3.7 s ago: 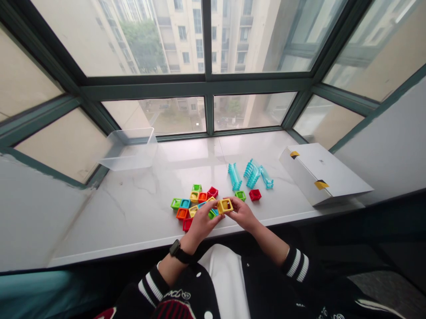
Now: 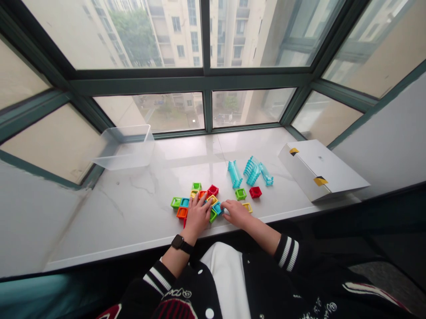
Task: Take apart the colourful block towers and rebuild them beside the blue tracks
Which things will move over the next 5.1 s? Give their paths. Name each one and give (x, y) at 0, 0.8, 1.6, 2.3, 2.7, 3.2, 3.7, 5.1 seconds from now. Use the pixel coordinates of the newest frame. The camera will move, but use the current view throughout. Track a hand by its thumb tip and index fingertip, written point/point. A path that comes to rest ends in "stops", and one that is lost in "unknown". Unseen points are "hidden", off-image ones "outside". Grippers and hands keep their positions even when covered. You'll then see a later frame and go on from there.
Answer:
blue square block: (218, 208) (225, 200) (218, 201) (225, 202) (250, 193) (262, 203) (260, 206) (260, 207)
right hand: (223, 215)/(221, 211) (230, 204)/(232, 203) (223, 210)/(224, 199) (223, 211)/(224, 194) (245, 199)/(250, 186) (259, 208)/(263, 198) (258, 211)/(261, 199) (262, 210)/(267, 197)

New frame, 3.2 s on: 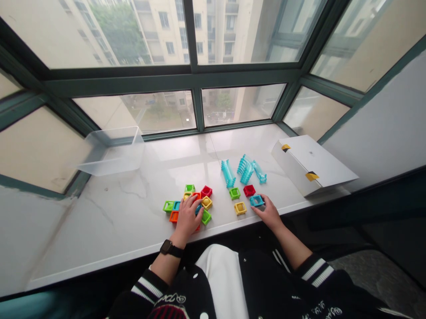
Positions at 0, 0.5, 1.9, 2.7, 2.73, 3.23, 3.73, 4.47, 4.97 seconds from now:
red square block: (206, 191) (206, 191) (206, 191) (206, 191) (206, 191) (206, 191) (208, 197) (197, 203) (186, 206)
left hand: (202, 208)/(204, 201) (202, 208)/(204, 201) (201, 207)/(203, 201) (204, 209)/(203, 199) (205, 209)/(203, 199) (205, 210)/(203, 199) (204, 210)/(203, 199) (195, 209)/(197, 199) (186, 204)/(187, 200)
right hand: (254, 206)/(258, 196) (253, 209)/(256, 197) (257, 209)/(261, 195) (215, 208)/(208, 203) (215, 208)/(207, 203) (214, 208)/(212, 205) (214, 209)/(217, 205) unknown

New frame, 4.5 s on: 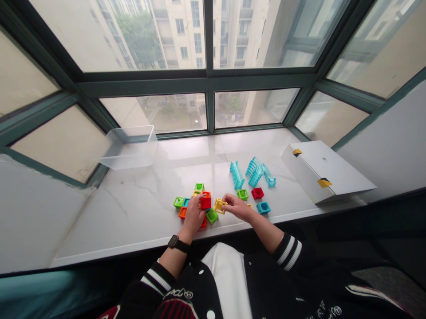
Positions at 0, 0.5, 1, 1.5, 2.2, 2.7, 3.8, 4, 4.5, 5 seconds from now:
red square block: (206, 201) (195, 203) (192, 203) (207, 208) (219, 204) (221, 206) (269, 190) (265, 189) (261, 189) (260, 190)
left hand: (203, 207)/(205, 198) (195, 201)/(196, 197) (194, 200)/(195, 198) (211, 204)/(208, 200) (219, 211)/(216, 197) (219, 211)/(219, 200) (213, 207)/(212, 200) stops

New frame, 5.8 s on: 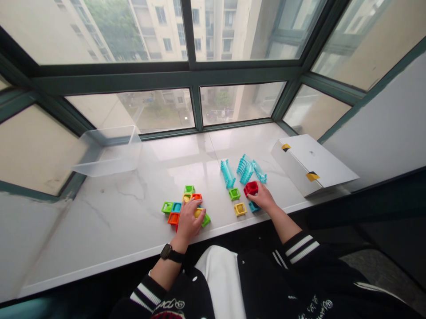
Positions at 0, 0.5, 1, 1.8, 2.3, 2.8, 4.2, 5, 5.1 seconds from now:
yellow square block: (199, 212) (199, 212) (199, 212) (198, 215) (205, 206) (213, 203) (221, 207) (248, 203) (247, 203)
left hand: (204, 210)/(203, 203) (204, 210)/(203, 203) (199, 207)/(202, 204) (186, 206)/(195, 203) (192, 206)/(199, 204) (206, 211)/(206, 202) (219, 215)/(215, 204) (239, 218)/(236, 204) (237, 217)/(236, 205)
right hand: (249, 195)/(252, 184) (249, 194)/(252, 184) (257, 194)/(262, 179) (205, 227)/(197, 214) (209, 210)/(210, 207) (216, 206)/(221, 203) (224, 215)/(222, 196) (253, 207)/(248, 196) (251, 209)/(247, 198)

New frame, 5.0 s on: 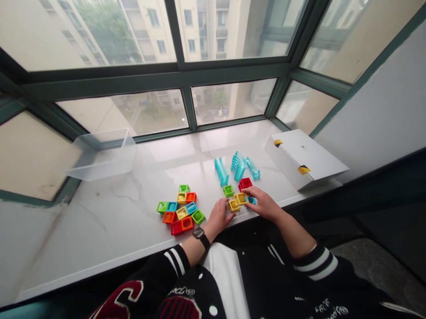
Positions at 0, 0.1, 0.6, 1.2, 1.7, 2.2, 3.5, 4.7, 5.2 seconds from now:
green square block: (198, 217) (198, 217) (198, 217) (198, 217) (198, 217) (198, 217) (199, 217) (203, 197) (199, 200)
left hand: (234, 215)/(231, 201) (232, 213)/(231, 202) (231, 213)/(231, 204) (231, 213)/(231, 204) (232, 213)/(231, 204) (232, 215)/(229, 198) (191, 208)/(191, 197) (194, 208)/(191, 195) (197, 208)/(193, 196)
right hand: (246, 203)/(241, 192) (245, 204)/(240, 194) (241, 206)/(235, 197) (241, 207)/(235, 198) (241, 207)/(235, 198) (241, 207)/(235, 197) (204, 230)/(199, 221) (210, 207)/(208, 200) (207, 214)/(205, 201)

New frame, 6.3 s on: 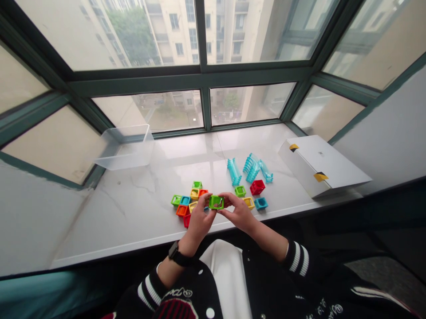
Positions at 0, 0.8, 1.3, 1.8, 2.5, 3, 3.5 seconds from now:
green square block: (216, 203) (236, 191) (248, 182) (241, 187) stops
left hand: (216, 206)/(212, 195) (233, 200)/(229, 187) (240, 198)/(234, 185) stops
right hand: (217, 210)/(218, 198) (240, 197)/(236, 185) (252, 186)/(248, 178) (245, 190)/(241, 182) stops

